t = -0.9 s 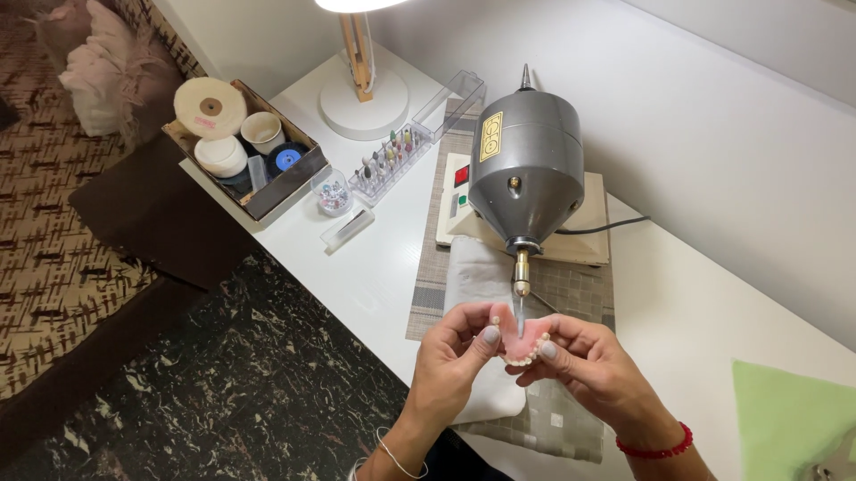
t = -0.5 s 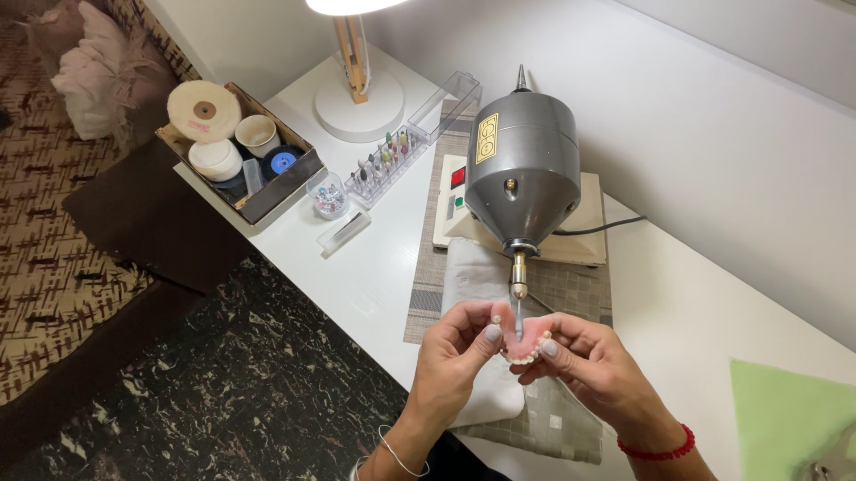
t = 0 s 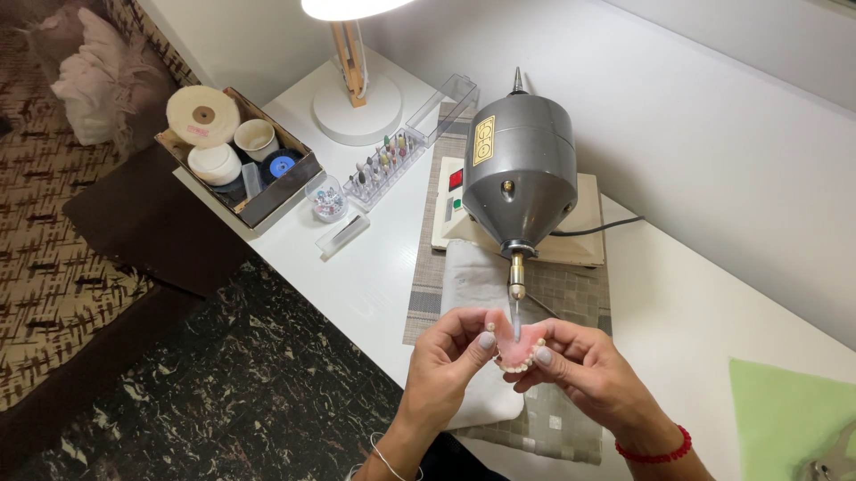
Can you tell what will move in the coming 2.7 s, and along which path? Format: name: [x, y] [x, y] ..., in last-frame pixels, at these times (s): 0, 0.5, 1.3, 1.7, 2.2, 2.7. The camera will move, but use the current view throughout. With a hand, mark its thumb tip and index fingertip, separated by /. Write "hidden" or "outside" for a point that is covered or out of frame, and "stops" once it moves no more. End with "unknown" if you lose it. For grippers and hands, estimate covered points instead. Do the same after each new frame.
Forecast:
pink upper denture with full palate: [516, 347] [501, 351] [531, 316] stops
small pink partial denture: hidden hidden [556, 343] [547, 352] [518, 343] [527, 333]
left hand: [495, 335]/[499, 319] [481, 341]/[486, 324] [477, 343]/[479, 323] [523, 366]/[522, 346] [500, 339]/[513, 334] [498, 326]/[516, 328]
right hand: [537, 350]/[515, 350] [518, 363]/[513, 366] [563, 338]/[560, 331] [561, 344]/[566, 344] [526, 354]/[527, 356] [548, 332]/[532, 331]

